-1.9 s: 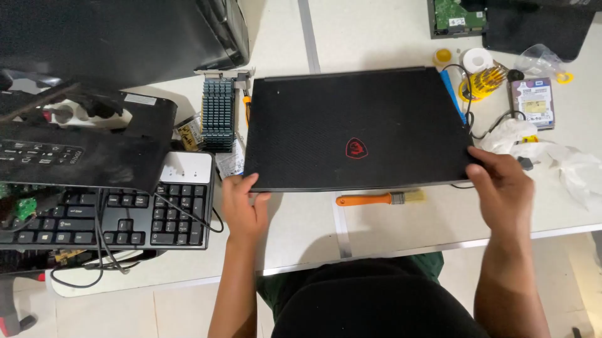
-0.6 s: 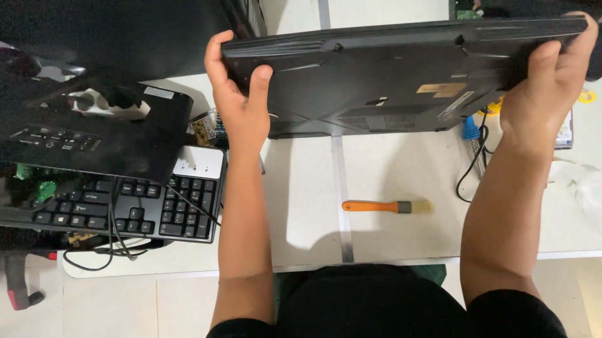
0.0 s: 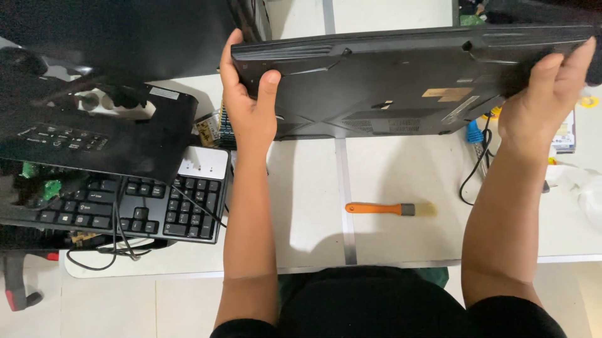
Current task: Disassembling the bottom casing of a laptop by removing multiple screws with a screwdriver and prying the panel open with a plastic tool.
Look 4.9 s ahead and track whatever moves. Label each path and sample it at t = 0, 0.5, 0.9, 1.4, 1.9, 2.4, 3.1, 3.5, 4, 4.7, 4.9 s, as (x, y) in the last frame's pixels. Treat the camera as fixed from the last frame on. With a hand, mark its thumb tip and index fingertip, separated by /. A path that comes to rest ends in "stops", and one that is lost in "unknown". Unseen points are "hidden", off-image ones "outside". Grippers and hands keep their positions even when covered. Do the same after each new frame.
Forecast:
black laptop: (403, 84) (385, 100) (382, 110) (363, 126) (358, 156) (363, 168) (361, 172) (376, 182) (376, 182) (384, 178) (386, 180)
orange and black screwdriver: (262, 108) (262, 108) (262, 108) (262, 108) (262, 108) (262, 108) (262, 108) (262, 108) (262, 121) (343, 110) (355, 129)
left hand: (273, 70)/(236, 34) (271, 66)/(250, 47) (273, 72)/(254, 56) (273, 92)/(264, 83) (281, 112)/(263, 109) (291, 120)/(273, 111) (294, 131)/(278, 114) (307, 142)/(276, 129) (307, 141)/(276, 131) (296, 148)/(276, 124) (300, 157)/(279, 130)
right hand: (558, 57)/(570, 17) (508, 79)/(499, 66) (501, 86)/(492, 76) (457, 106)/(459, 84) (440, 141)/(459, 119) (455, 161)/(464, 142) (481, 163)/(483, 160) (406, 142)/(408, 133) (269, 115)/(259, 114) (334, 122)/(345, 104) (348, 136)/(370, 118)

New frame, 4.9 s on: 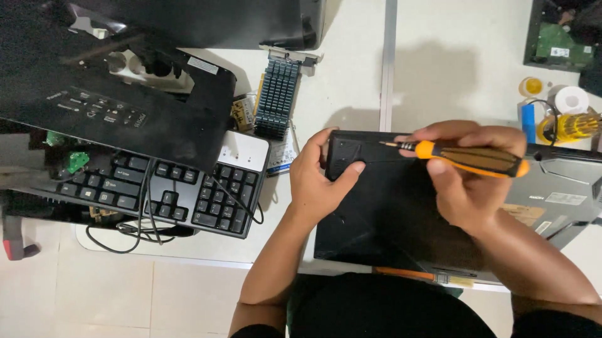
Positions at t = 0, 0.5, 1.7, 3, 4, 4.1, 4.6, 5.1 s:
black laptop: (451, 205) (450, 203) (415, 194) (423, 192) stops
orange and black screwdriver: (463, 158) (510, 168) (491, 160) outside (488, 166) (490, 163) (452, 184) (427, 193)
yellow screwdriver bit holder: (570, 128) (570, 128) (570, 128) outside (412, 158) (412, 158) (404, 149) (407, 152)
small metal screwdriver bit: (388, 144) (442, 147) (440, 153) (397, 132) (437, 156) (444, 152) (416, 163) hidden
left hand: (359, 165)/(336, 130) (353, 156)/(332, 125) (338, 128)/(326, 117) (388, 136)/(388, 138) (425, 190)/(412, 115) (416, 181)/(402, 113) (406, 164)/(409, 131) (405, 159)/(413, 132)
right hand: (440, 160)/(472, 143) (486, 160)/(514, 156) (484, 161)/(490, 150) (599, 112)/outside (438, 167)/(446, 144) (445, 157)/(447, 148) (419, 165)/(424, 160) (416, 164)/(419, 165)

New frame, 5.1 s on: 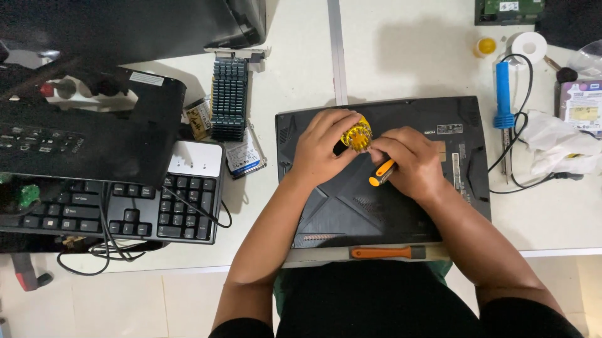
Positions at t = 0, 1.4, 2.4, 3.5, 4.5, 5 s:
orange and black screwdriver: (382, 173) (395, 169) (395, 165) (391, 175) stops
left hand: (359, 141)/(359, 114) (370, 149)/(358, 114) (369, 148)/(357, 119) (360, 138)/(357, 121) (363, 143)/(360, 121) (368, 147)/(363, 122)

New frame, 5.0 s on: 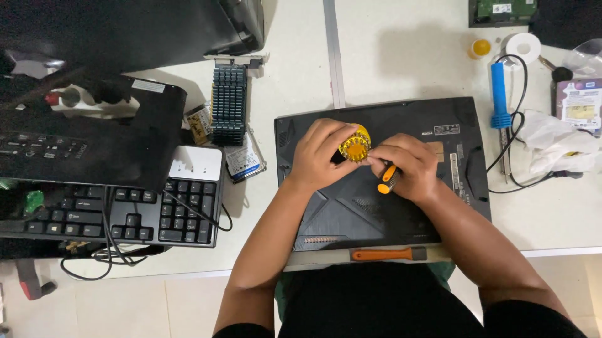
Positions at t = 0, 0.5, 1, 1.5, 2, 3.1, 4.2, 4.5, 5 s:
orange and black screwdriver: (387, 179) (386, 179) (390, 178) (395, 176) (397, 178) (399, 178) (410, 173) (408, 172) (412, 174)
right hand: (366, 154)/(369, 155) (367, 155)/(370, 156) (370, 153)/(376, 154) (372, 152)/(378, 153) (373, 154)/(379, 154) (375, 155)/(380, 156) (383, 152)/(389, 149) (383, 151)/(388, 148) (385, 150)/(395, 147)

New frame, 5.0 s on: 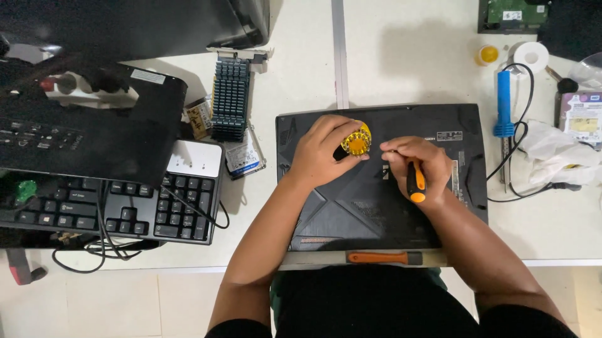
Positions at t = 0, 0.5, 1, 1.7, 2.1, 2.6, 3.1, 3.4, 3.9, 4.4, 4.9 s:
orange and black screwdriver: (415, 180) (416, 166) (399, 178) (406, 178) (437, 180) (402, 176) (381, 172) (379, 174) (383, 172) (386, 173) (378, 180)
yellow screwdriver bit holder: (356, 140) (362, 156) (354, 144) stops
small metal screwdriver bit: (380, 150) (376, 150) (372, 149) (368, 149) (366, 149) (322, 119) (327, 133) (354, 162) (354, 160) (359, 163) hidden
left hand: (366, 149)/(361, 122) (371, 172)/(373, 134) (373, 163)/(356, 126) (371, 160)/(375, 154) (359, 147)/(362, 149) (316, 118)/(313, 121) (341, 138)/(335, 128) (355, 163)/(355, 156) (360, 165)/(362, 158) (365, 168)/(368, 161) (373, 176)/(372, 168)
right hand: (388, 154)/(399, 152) (387, 140)/(389, 140) (374, 151)/(378, 148) (374, 158)/(385, 151) (420, 181)/(405, 155) (379, 155)/(377, 145) (377, 172)/(380, 139) (363, 181)/(362, 162) (363, 173)/(362, 156) (365, 176)/(369, 158) (364, 181)/(362, 164)

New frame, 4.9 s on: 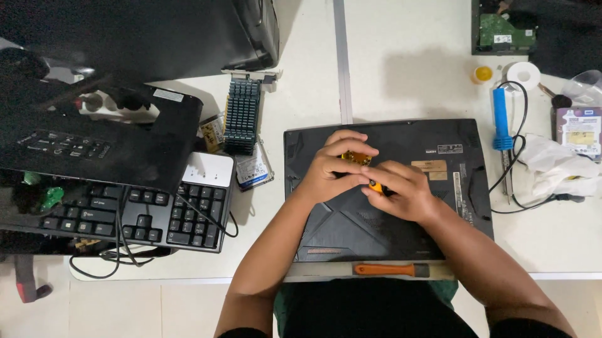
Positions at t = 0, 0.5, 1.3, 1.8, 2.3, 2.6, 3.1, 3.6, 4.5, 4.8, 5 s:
black laptop: (388, 190) (388, 190) (388, 190) (388, 190) (388, 190) (388, 190) (388, 190) (388, 190) (385, 189) (387, 177) (385, 165)
orange and black screwdriver: (378, 187) (376, 189) (376, 188) (376, 188) (388, 177) (417, 150) (418, 137) (568, 115) (472, 147) (502, 148) (520, 135)
yellow screwdriver bit holder: (357, 156) (357, 156) (357, 156) (357, 156) (357, 156) (357, 156) (393, 133) (539, 108) stops
left hand: (373, 181)/(372, 174) (371, 183)/(364, 176) (370, 180)/(364, 176) (370, 179)/(365, 176) (369, 194)/(361, 127) (365, 180)/(347, 112) (351, 174)/(342, 109) (348, 156)/(346, 109) (306, 149)/(281, 126) (293, 132)/(273, 113) (281, 124)/(262, 107)
right hand: (365, 187)/(363, 171) (363, 188)/(360, 173) (362, 187)/(361, 172) (362, 186)/(361, 171) (372, 180)/(377, 154) (390, 152)/(404, 119) (387, 150)/(411, 102) (524, 114)/(579, 85) (454, 151)/(472, 126) (481, 140)/(505, 114) (494, 128)/(521, 99)

